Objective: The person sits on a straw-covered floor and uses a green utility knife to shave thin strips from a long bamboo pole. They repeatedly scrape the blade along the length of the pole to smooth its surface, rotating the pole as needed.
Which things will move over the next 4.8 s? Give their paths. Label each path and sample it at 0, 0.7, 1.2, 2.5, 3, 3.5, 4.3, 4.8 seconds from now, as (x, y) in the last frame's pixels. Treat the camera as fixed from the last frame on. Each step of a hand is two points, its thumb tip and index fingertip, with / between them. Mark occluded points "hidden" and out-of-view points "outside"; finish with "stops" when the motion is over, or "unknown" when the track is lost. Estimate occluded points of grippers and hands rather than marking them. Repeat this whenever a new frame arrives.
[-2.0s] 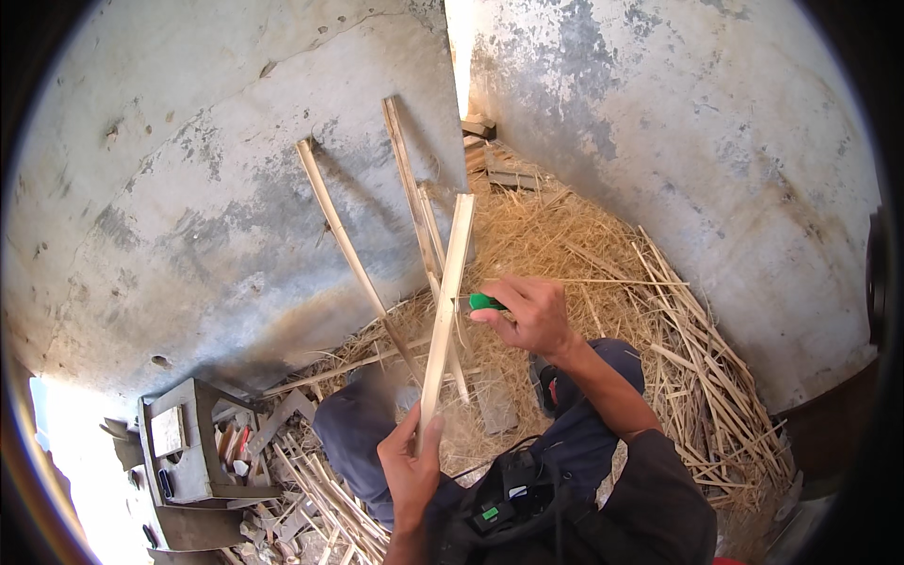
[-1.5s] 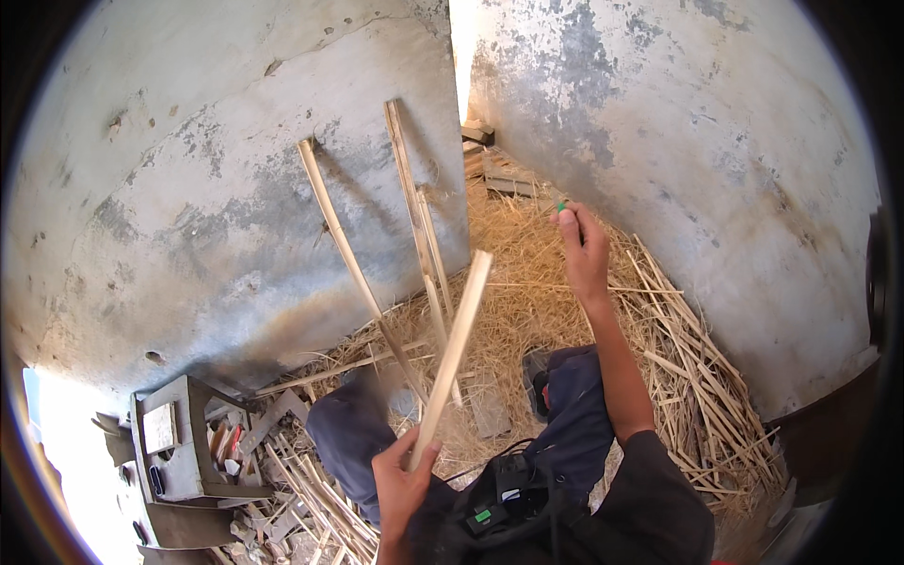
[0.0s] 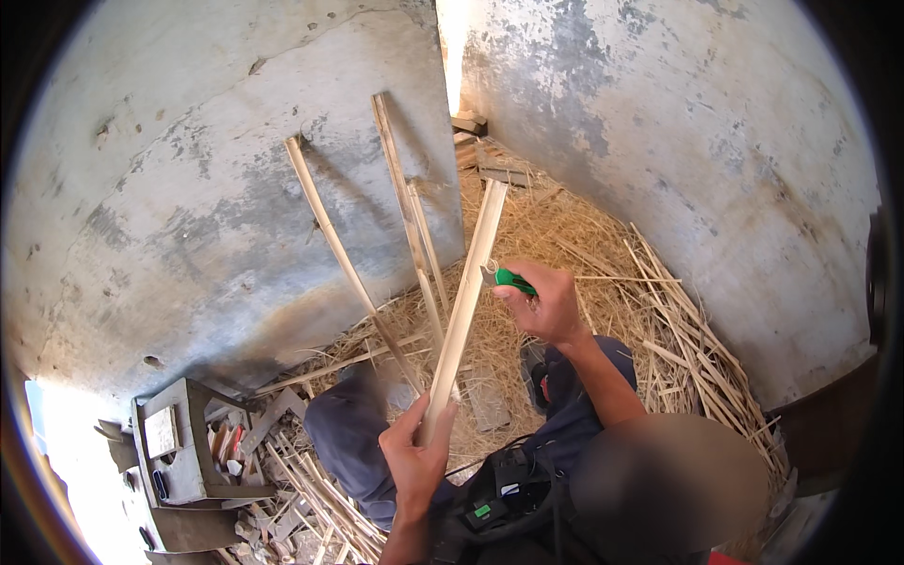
long pale bamboo strip: (462, 314) (447, 335) (419, 340) (443, 310) (445, 331) (458, 383) (439, 328) (440, 317)
green utility knife: (514, 281) (513, 258) (535, 233) (470, 349) (485, 314) (584, 203) (490, 307) (465, 352)
left hand: (450, 409)/(430, 390) (430, 432)/(412, 414) (406, 437)/(405, 423) (428, 409)/(418, 388) (427, 425)/(417, 407) (430, 458)/(423, 441) (432, 422)/(412, 404) (435, 418)/(417, 398)
right hand: (494, 288)/(502, 273) (495, 261)/(501, 250) (534, 237)/(528, 242) (453, 362)/(464, 342) (467, 323)/(478, 308) (556, 194)/(562, 202) (470, 320)/(476, 302) (450, 369)/(454, 345)

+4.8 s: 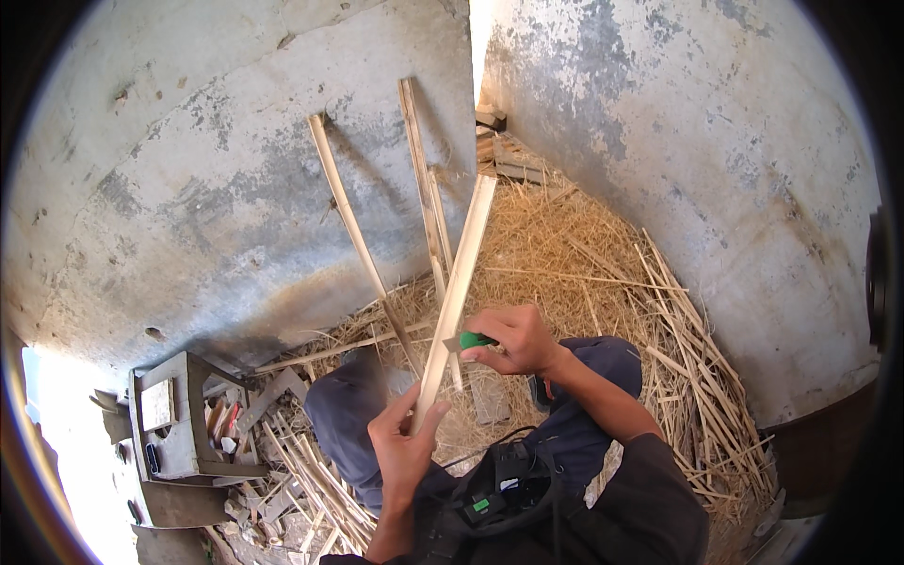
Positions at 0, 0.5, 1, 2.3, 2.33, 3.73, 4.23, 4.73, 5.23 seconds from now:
long pale bamboo strip: (455, 304) (461, 303) (453, 304) (500, 362) (500, 363) (457, 334) (462, 348) (458, 334) (456, 321)
green utility knife: (479, 340) (502, 309) (507, 316) (592, 230) (602, 229) (511, 292) (541, 256) (519, 286) (492, 322)
left hand: (443, 405)/(426, 384) (442, 411)/(436, 390) (433, 413)/(432, 396) (445, 446)/(442, 426) (445, 447)/(442, 427) (433, 428)/(418, 412) (434, 438)/(424, 422) (433, 430)/(428, 414) (432, 424)/(428, 407)
right hand: (463, 356)/(468, 333) (482, 319)/(489, 300) (487, 328)/(492, 305) (573, 222)/(571, 222) (584, 216)/(579, 217) (495, 298)/(504, 280) (522, 258)/(531, 247) (499, 294)/(504, 279) (472, 338)/(484, 313)

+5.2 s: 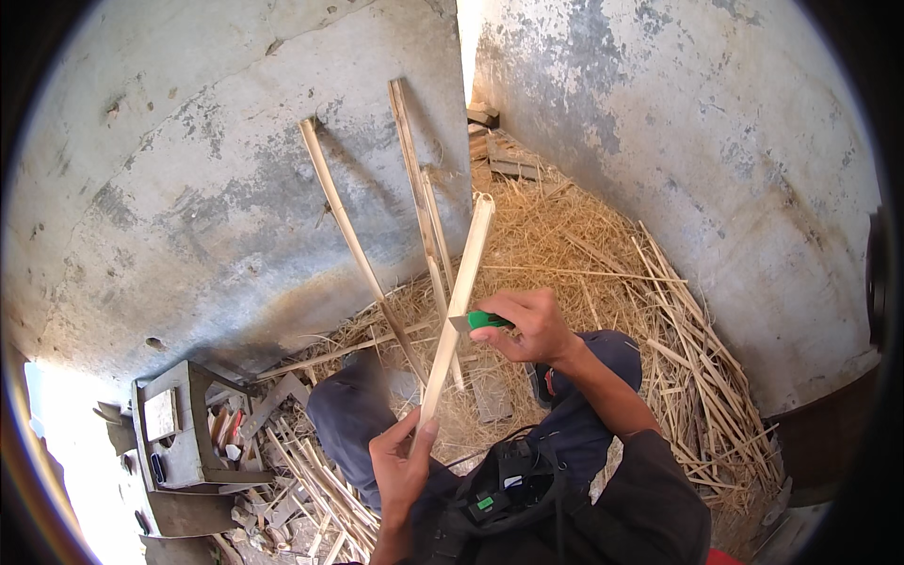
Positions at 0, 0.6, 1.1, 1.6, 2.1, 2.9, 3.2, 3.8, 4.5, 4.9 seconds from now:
long pale bamboo strip: (453, 321) (459, 326) (487, 382) (451, 323) (489, 309) (467, 224) (473, 219) (476, 222) (478, 223) (484, 250)
green utility knife: (489, 321) (507, 293) (624, 202) (513, 298) (541, 281) (494, 327) (479, 339) (489, 328) (494, 333) (507, 312)
left hand: (433, 424)/(429, 407) (435, 428)/(433, 412) (442, 463)/(440, 449) (436, 419)/(424, 409) (452, 417)/(427, 377) (424, 382)/(430, 370) (432, 375)/(429, 357) (436, 381)/(430, 362) (436, 391)/(428, 377) (437, 411)/(428, 400)
right hand: (470, 337)/(480, 312) (490, 303)/(499, 284) (605, 186)/(599, 197) (486, 304)/(489, 278) (519, 265)/(498, 266) (481, 338)/(485, 313) (463, 359)/(472, 332) (468, 344)/(483, 320) (468, 351)/(489, 323) (482, 327)/(504, 304)

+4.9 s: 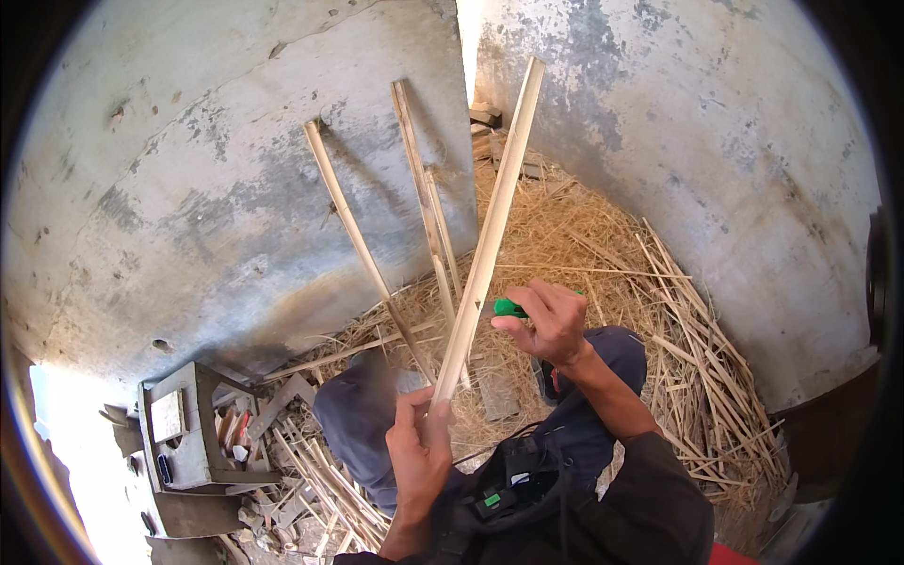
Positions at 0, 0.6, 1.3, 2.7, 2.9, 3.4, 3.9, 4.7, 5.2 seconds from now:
long pale bamboo strip: (487, 247) (491, 283) (496, 280) (450, 232) (450, 229) (455, 231) (456, 231) (464, 238) (460, 252)
green utility knife: (511, 308) (539, 262) (529, 283) (474, 367) (472, 366) (478, 353) (480, 351) (489, 341) (489, 335)
left hand: (442, 408)/(434, 397) (440, 434)/(434, 424) (445, 421)/(433, 407) (485, 405)/(435, 355) (488, 401)/(436, 355) (465, 381)/(443, 363) (455, 375)/(444, 367) (454, 387)/(447, 381) (450, 399)/(441, 390)
right hand: (486, 323)/(508, 300) (540, 253)/(546, 248) (494, 293)/(482, 279) (460, 387)/(466, 360) (457, 385)/(464, 359) (461, 371)/(471, 345) (461, 369)/(476, 341) (468, 358)/(484, 331) (469, 351)/(485, 326)

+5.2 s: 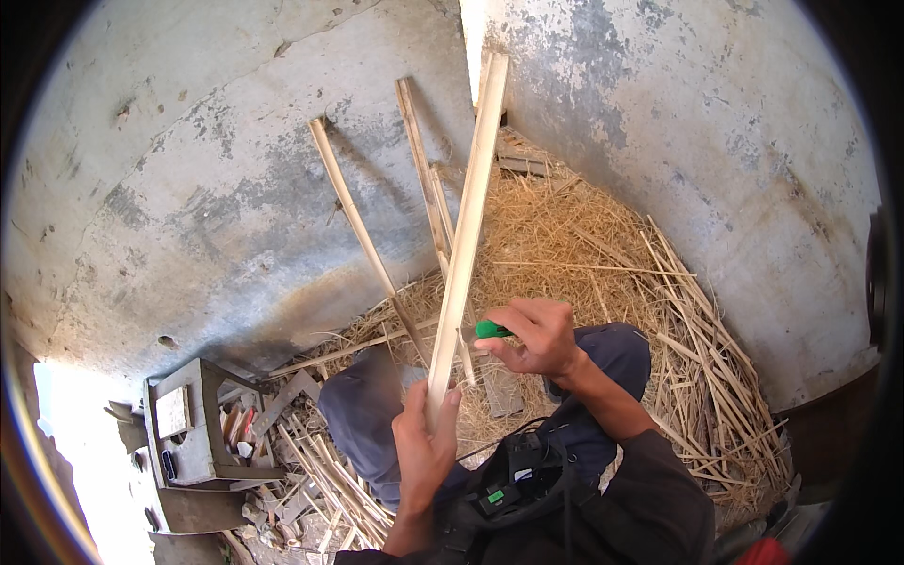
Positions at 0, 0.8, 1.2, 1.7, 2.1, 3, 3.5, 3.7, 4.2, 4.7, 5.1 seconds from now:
long pale bamboo strip: (465, 247) (479, 285) (480, 295) (449, 304) (474, 282) (501, 279) (492, 263) (453, 228) (452, 217) (456, 216) (437, 215)
green utility knife: (493, 329) (529, 256) (541, 205) (598, 190) (545, 257) (542, 263) (567, 254) (522, 291) (469, 357) (466, 345) (501, 310)
left hand: (454, 393)/(446, 385) (455, 424)/(447, 419) (457, 433)/(452, 429) (439, 433)/(433, 427) (449, 414)/(457, 406) (456, 411)/(441, 375) (430, 401)/(427, 388) (443, 384)/(435, 365) (465, 373)/(450, 357) (465, 366)/(452, 358) (454, 364)/(440, 342)
right hand: (473, 345)/(489, 321) (506, 265)/(517, 251) (523, 199)/(532, 191) (579, 185)/(582, 189) (516, 263)/(503, 239) (514, 258)/(500, 259) (569, 223)/(543, 226) (516, 299)/(506, 286) (457, 372)/(461, 348) (458, 354)/(465, 332) (484, 321)/(489, 302)

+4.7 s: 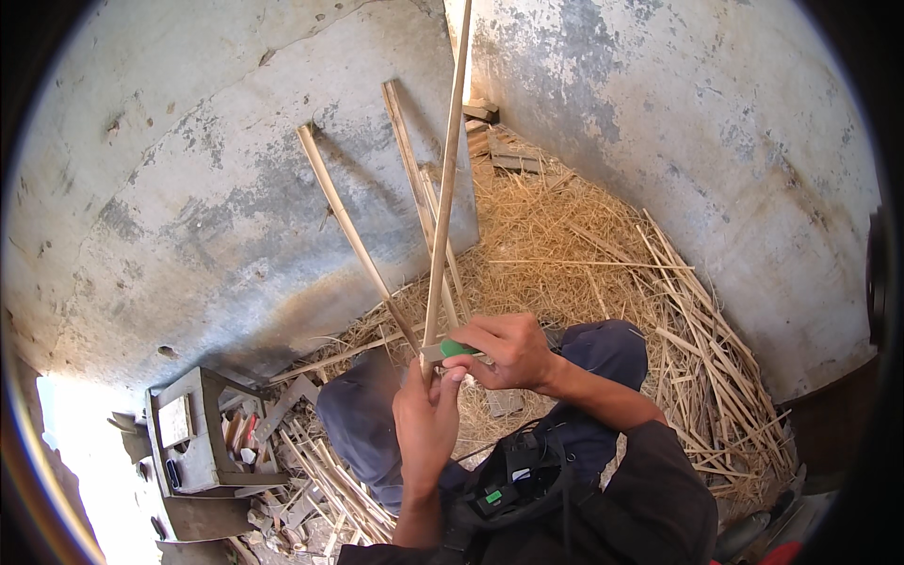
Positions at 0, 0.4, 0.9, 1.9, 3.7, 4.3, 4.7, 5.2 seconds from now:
long pale bamboo strip: (444, 219) (424, 219) (433, 219) (444, 220) (451, 225) (487, 250) (492, 278) (488, 283)
green utility knife: (458, 349) (492, 312) (463, 359) (468, 349) (468, 364) (521, 293) (512, 285) (506, 291)
left hand: (457, 369)/(444, 361) (446, 368)/(432, 346) (449, 368)/(416, 355) (446, 366)/(422, 359) (433, 386)/(421, 369) (452, 399)/(440, 384) (470, 432)/(458, 418) (501, 553)/(524, 544)
right hand: (449, 358)/(456, 335) (474, 324)/(480, 304) (453, 373)/(456, 350) (451, 364)/(462, 339) (451, 384)/(463, 355) (516, 273)/(489, 270) (483, 280)/(470, 290) (473, 291)/(463, 300)

